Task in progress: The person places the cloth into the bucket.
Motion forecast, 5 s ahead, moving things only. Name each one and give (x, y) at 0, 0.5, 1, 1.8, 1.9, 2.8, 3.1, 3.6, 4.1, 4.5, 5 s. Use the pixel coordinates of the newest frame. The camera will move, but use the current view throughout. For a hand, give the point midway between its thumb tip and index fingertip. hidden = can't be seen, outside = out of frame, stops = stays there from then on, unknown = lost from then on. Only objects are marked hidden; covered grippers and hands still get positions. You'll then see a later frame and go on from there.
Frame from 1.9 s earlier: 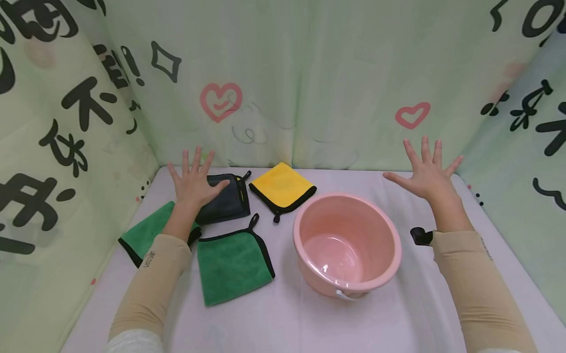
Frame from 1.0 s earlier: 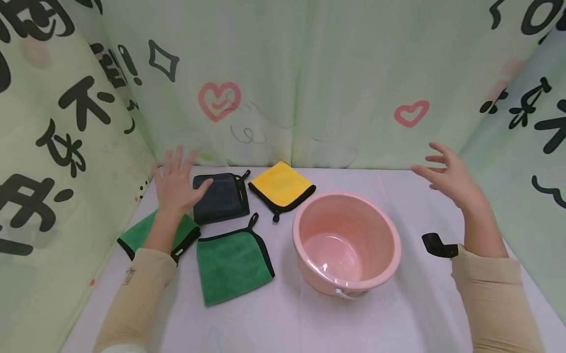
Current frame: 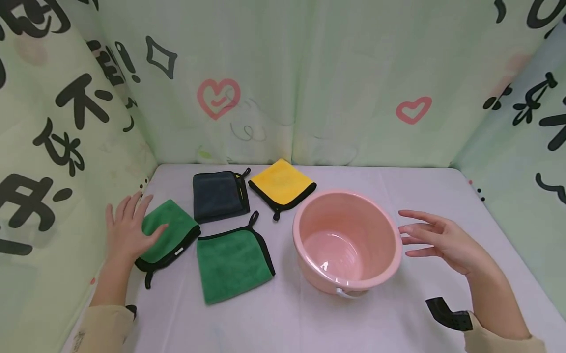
green cloth with black trim: (163, 235) (163, 235) (163, 235) (166, 229) (166, 230) (167, 225) (167, 224) (170, 222) (171, 207) (182, 191) (216, 177)
left hand: (171, 209) (165, 230) (170, 241) (172, 239) (172, 238) (172, 232) (172, 233) (174, 231) (170, 219) (180, 205) (212, 193)
right hand: (408, 221) (402, 228) stops

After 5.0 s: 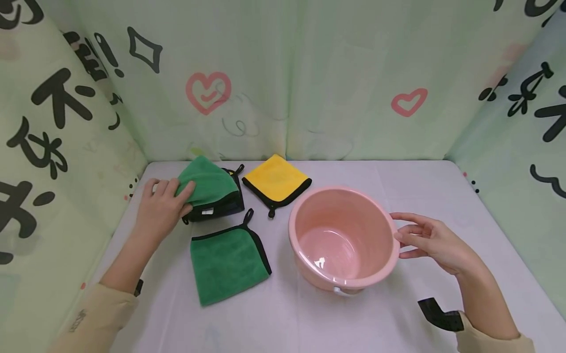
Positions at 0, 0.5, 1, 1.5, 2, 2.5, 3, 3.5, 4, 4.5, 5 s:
green cloth with black trim: (202, 186) (249, 185) (301, 198) (337, 221) (350, 232) (352, 240) (351, 244) (350, 246) (347, 251) (346, 251) (339, 247)
left hand: (204, 193) (247, 191) (292, 198) (328, 218) (348, 225) (355, 232) (358, 236) (360, 237) (357, 241) (357, 242) (353, 224)

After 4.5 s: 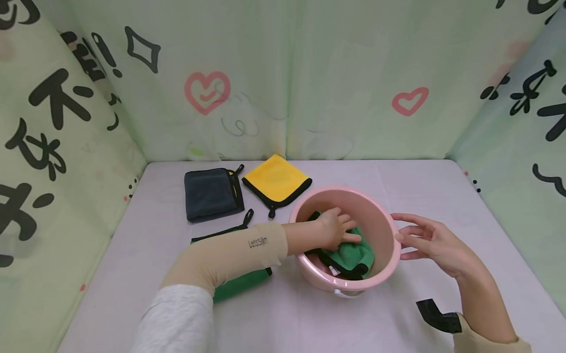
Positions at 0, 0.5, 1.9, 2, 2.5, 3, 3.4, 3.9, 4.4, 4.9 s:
green cloth with black trim: (237, 284) (237, 284) (237, 284) (237, 284) (237, 284) (229, 262) (229, 259) (229, 257) (228, 255) (232, 237)
left hand: (358, 242) (353, 224) (237, 258) (237, 262) (237, 275) (238, 272) (240, 269) (242, 267) (241, 263) (241, 240)

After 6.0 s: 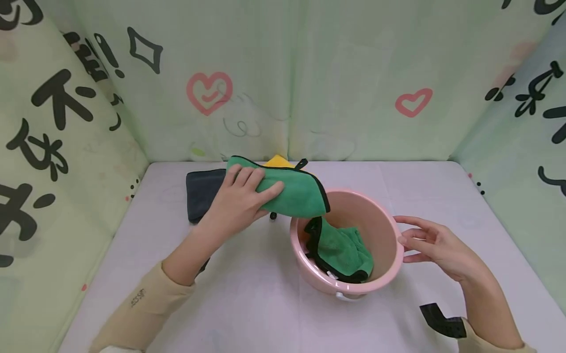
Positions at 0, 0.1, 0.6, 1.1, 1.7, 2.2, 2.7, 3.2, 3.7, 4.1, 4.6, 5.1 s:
green cloth with black trim: (279, 189) (288, 191) (330, 213) (350, 233) (352, 236) (350, 242) (346, 246) (342, 248) (341, 248) (336, 246) stops
left hand: (284, 197) (293, 198) (331, 219) (352, 237) (355, 242) (354, 247) (350, 249) (346, 252) (347, 251) (341, 225) (281, 185) (231, 184)

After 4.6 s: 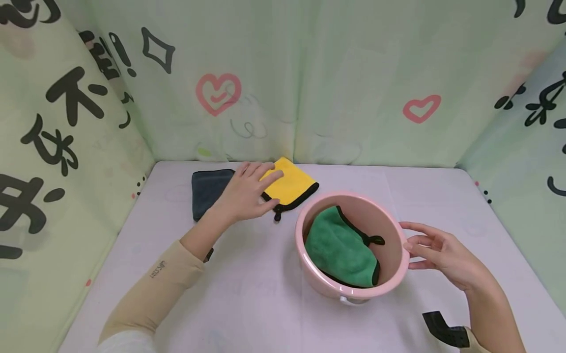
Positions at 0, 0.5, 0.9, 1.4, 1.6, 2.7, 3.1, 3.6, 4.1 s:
dark gray cloth: (209, 191) (209, 191) (209, 191) (209, 191) (221, 194) (222, 189) (222, 185) (227, 171) (253, 160)
left hand: (288, 187) (237, 184) (229, 195) unknown

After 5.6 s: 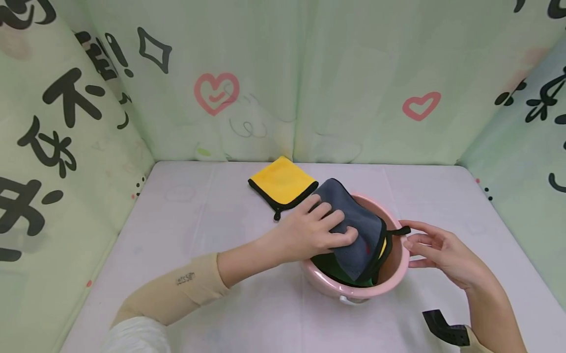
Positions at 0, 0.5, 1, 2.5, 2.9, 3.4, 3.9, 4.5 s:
dark gray cloth: (351, 228) (360, 235) (358, 238) (349, 242) (347, 242) stops
left hand: (350, 228) (360, 243) (363, 247) (355, 256) (354, 249) (325, 182) (288, 174) (289, 191)

